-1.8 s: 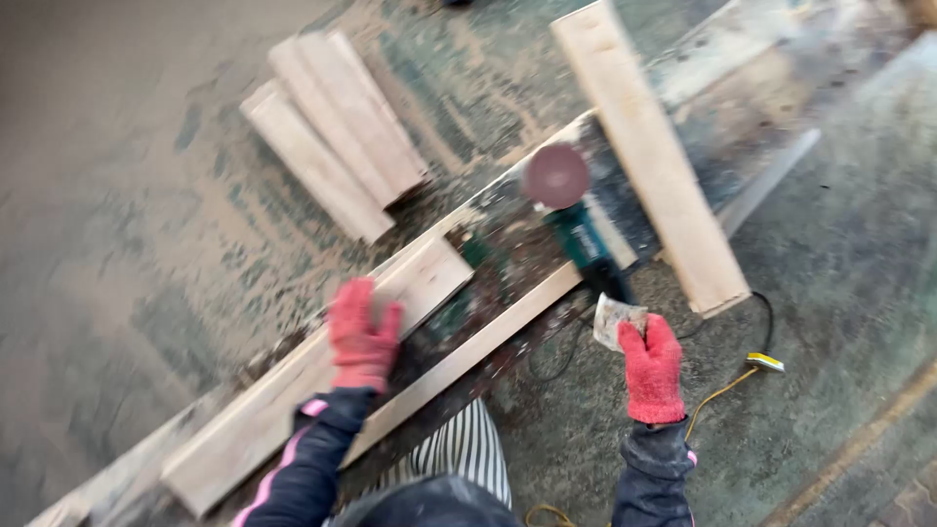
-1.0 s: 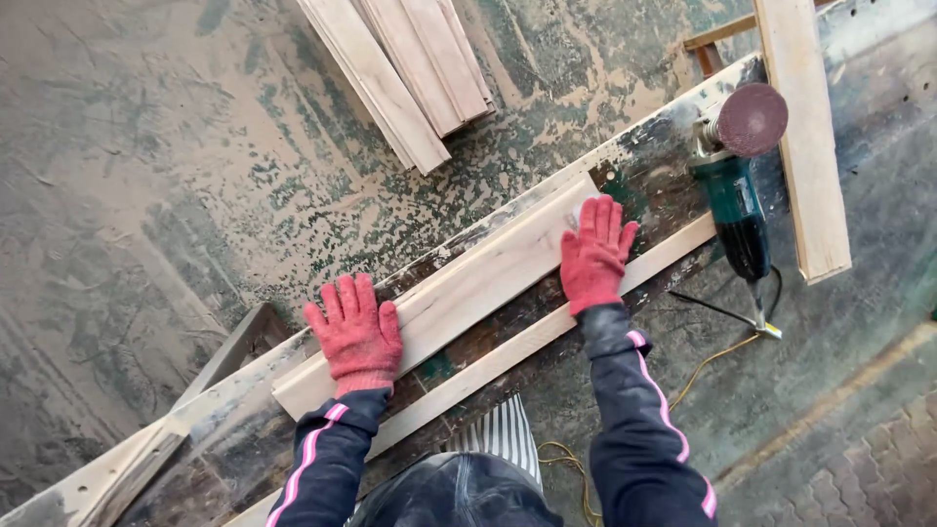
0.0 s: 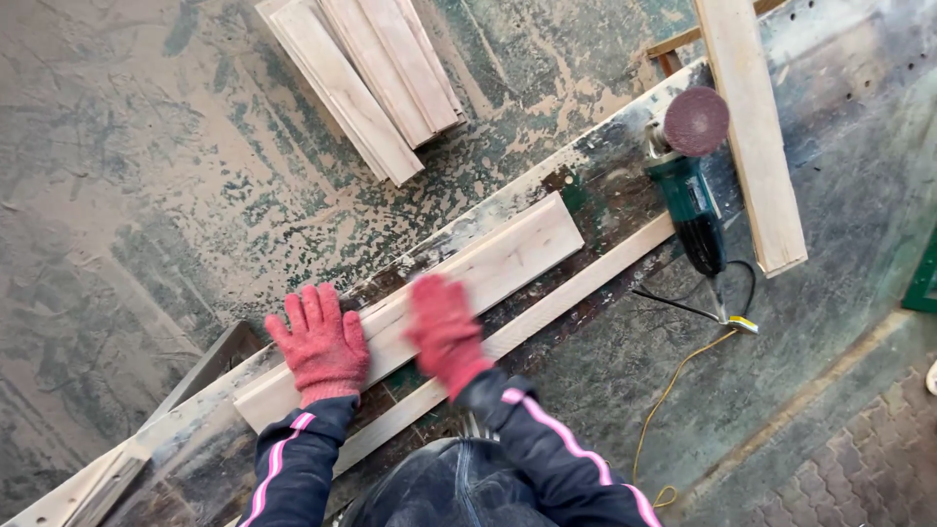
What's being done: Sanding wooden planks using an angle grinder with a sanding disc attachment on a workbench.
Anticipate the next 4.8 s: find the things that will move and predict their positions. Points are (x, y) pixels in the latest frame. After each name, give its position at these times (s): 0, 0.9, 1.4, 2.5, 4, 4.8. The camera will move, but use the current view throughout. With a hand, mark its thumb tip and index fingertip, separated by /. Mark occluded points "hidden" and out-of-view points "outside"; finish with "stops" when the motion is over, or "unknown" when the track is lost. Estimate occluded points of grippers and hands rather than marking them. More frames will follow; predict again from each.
wide pale grooved wooden plank: (408, 312) (414, 315) (440, 292) (446, 294) (450, 298) (448, 286)
small piece of sandpaper: hidden hidden hidden (589, 214) hidden (569, 196)
left hand: (355, 309)/(326, 281) (359, 312)/(327, 285) (383, 302)/(350, 275) (387, 305)/(354, 278) (399, 302)/(367, 276) (392, 288)/(354, 262)
right hand: (405, 325)/(409, 281) (406, 335)/(423, 279) (419, 378)/(433, 319) (577, 227)/(598, 200) (484, 278)/(504, 239) (547, 217)/(571, 179)

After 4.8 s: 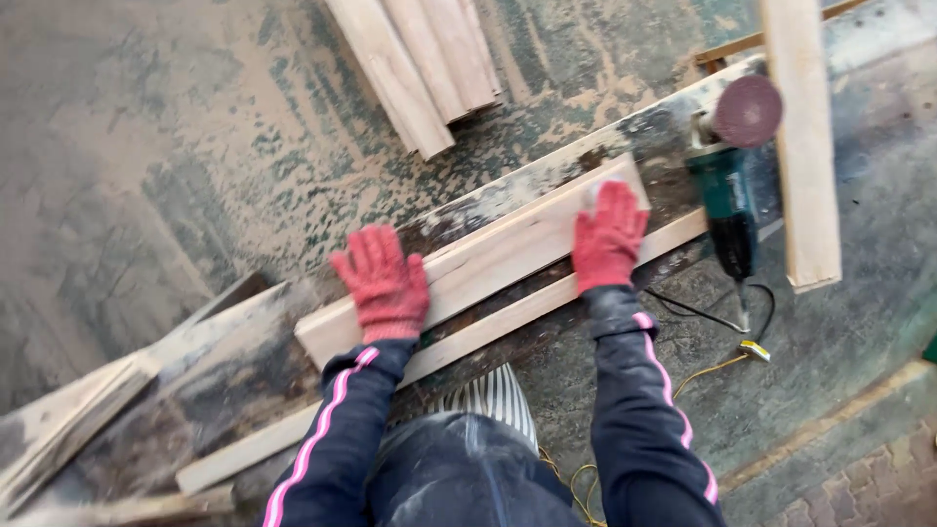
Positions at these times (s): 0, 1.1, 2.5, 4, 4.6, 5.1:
wide pale grooved wooden plank: (473, 265) (488, 267) stops
small piece of sandpaper: (602, 195) hidden (481, 296) (471, 307) (454, 305) (438, 303)
left hand: (418, 259)/(387, 227) (404, 350)/(365, 289) (398, 344)/(368, 284) stops
right hand: (578, 213)/(606, 180) (489, 291)/(481, 252) (487, 329)/(473, 295) (470, 328)/(455, 298) (442, 335)/(427, 306) (405, 348)/(393, 320)

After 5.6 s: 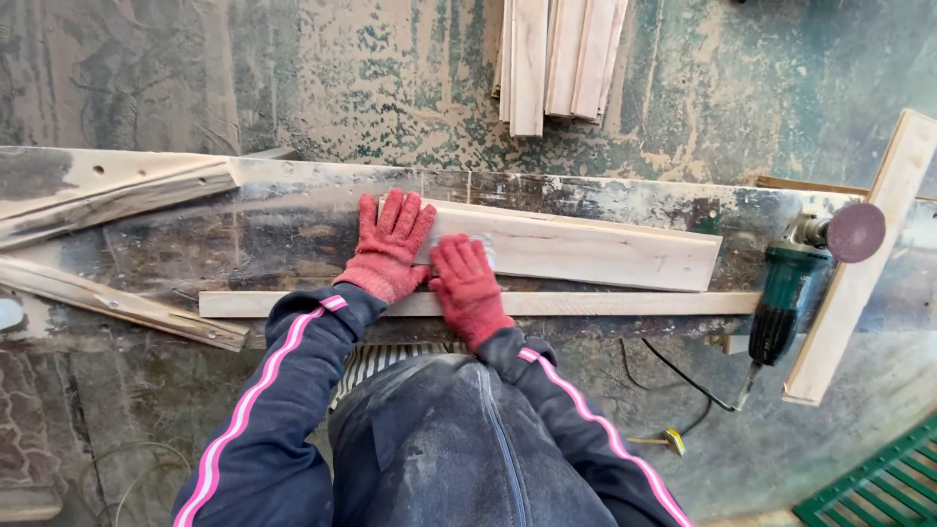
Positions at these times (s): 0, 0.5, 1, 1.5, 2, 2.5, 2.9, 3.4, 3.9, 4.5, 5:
wide pale grooved wooden plank: (545, 247) (550, 247) (548, 254) (545, 253) (532, 250) (553, 258) (555, 260) (568, 264) (549, 266) (692, 196) (520, 271)
small piece of sandpaper: (480, 253) (476, 258) (472, 263) (468, 267) (555, 255) (633, 244) (691, 235) (675, 244) (696, 274) (737, 396) (726, 375)
left hand: (431, 273)/(430, 211) (435, 281)/(432, 212) (432, 286)/(430, 216) (428, 286)/(425, 218) (420, 285)/(412, 216) (526, 271)/(501, 202) (589, 272)/(577, 220) (594, 298)/(590, 222) (574, 303)/(571, 227) (688, 236)/(637, 219) (514, 273)/(505, 277)
right hand: (427, 281)/(431, 246) (457, 262)/(457, 232) (484, 280)/(490, 253) (460, 294)/(458, 263) (441, 285)/(447, 247) (627, 258)/(649, 240) (662, 242)/(696, 226) (660, 254)/(683, 238) (695, 289)/(698, 276) (746, 403)/(738, 397) (744, 381)/(740, 377)

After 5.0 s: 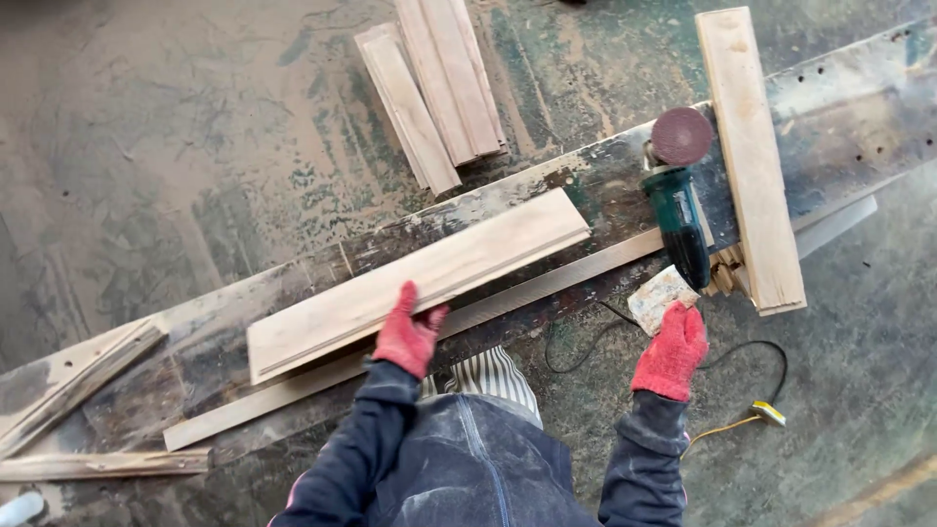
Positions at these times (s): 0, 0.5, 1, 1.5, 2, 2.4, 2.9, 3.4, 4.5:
wide pale grooved wooden plank: (417, 284) (450, 237) (447, 251) (450, 238) (441, 237) (446, 230) stops
small piece of sandpaper: (662, 300) (624, 279) (392, 275) (413, 259) (427, 245) (547, 196) (498, 241) (493, 240) (557, 196)
left hand: (405, 288)/(412, 295) (441, 256)/(432, 243) (369, 245)/(354, 228) (378, 247)/(351, 224) (372, 242)/(345, 220) (375, 238)/(349, 216) stops
right hand: (677, 298)/(679, 296) (635, 277)/(637, 274) (377, 314)/(387, 273) (408, 286)/(411, 256) (416, 272)/(418, 234) (537, 216)/(547, 201) (475, 275)/(492, 246) (468, 272)/(476, 235) (563, 211)/(568, 193)

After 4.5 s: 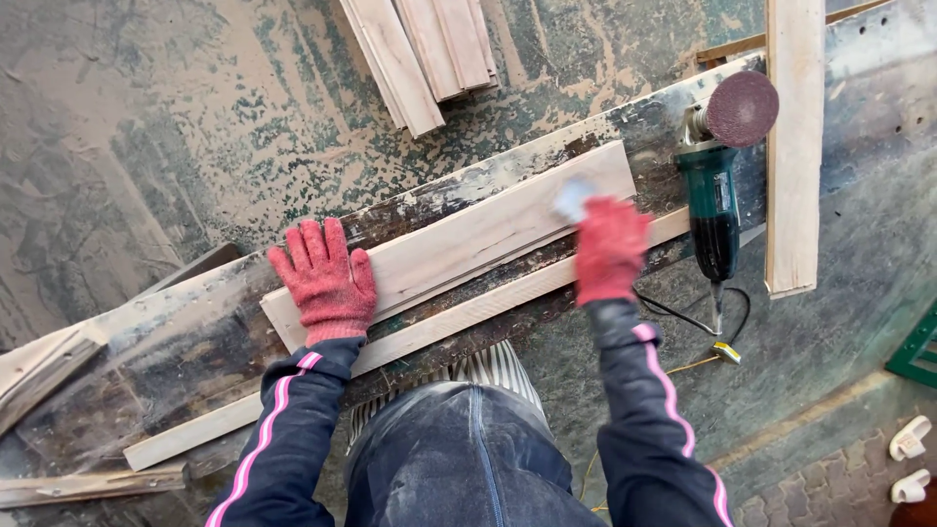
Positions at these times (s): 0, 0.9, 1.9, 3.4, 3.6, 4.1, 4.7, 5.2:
small piece of sandpaper: (575, 201) (595, 201) (553, 223) (602, 136) (523, 166) (468, 199) (498, 226) (541, 201)
right hand: (581, 218)/(589, 198) (593, 209)/(599, 215) (510, 272)/(513, 233) (586, 164)/(609, 135) (494, 207)/(521, 169) (437, 244)/(459, 195) (470, 273)/(501, 226) (520, 235)/(547, 199)

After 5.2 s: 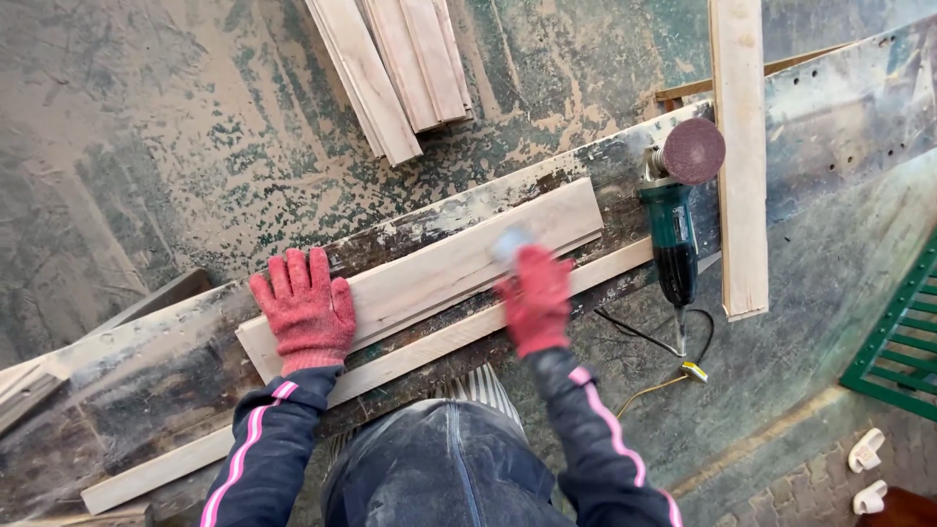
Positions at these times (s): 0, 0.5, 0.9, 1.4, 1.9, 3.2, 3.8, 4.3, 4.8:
wide pale grooved wooden plank: (423, 278) (422, 274) (420, 277) (417, 282) (417, 283) (416, 273) (415, 273) (409, 275) (399, 280)
small piece of sandpaper: (512, 247) (562, 210) (460, 254) hidden hidden (570, 192) (561, 211) (544, 224) (528, 236)
right hand: (491, 279)/(518, 246) (540, 236)/(566, 209) (455, 275)/(464, 246) (392, 317)/(421, 260) (412, 320)/(442, 259) (545, 199)/(581, 172) (525, 225)/(574, 196) (486, 271)/(519, 235) (451, 280)/(480, 243)

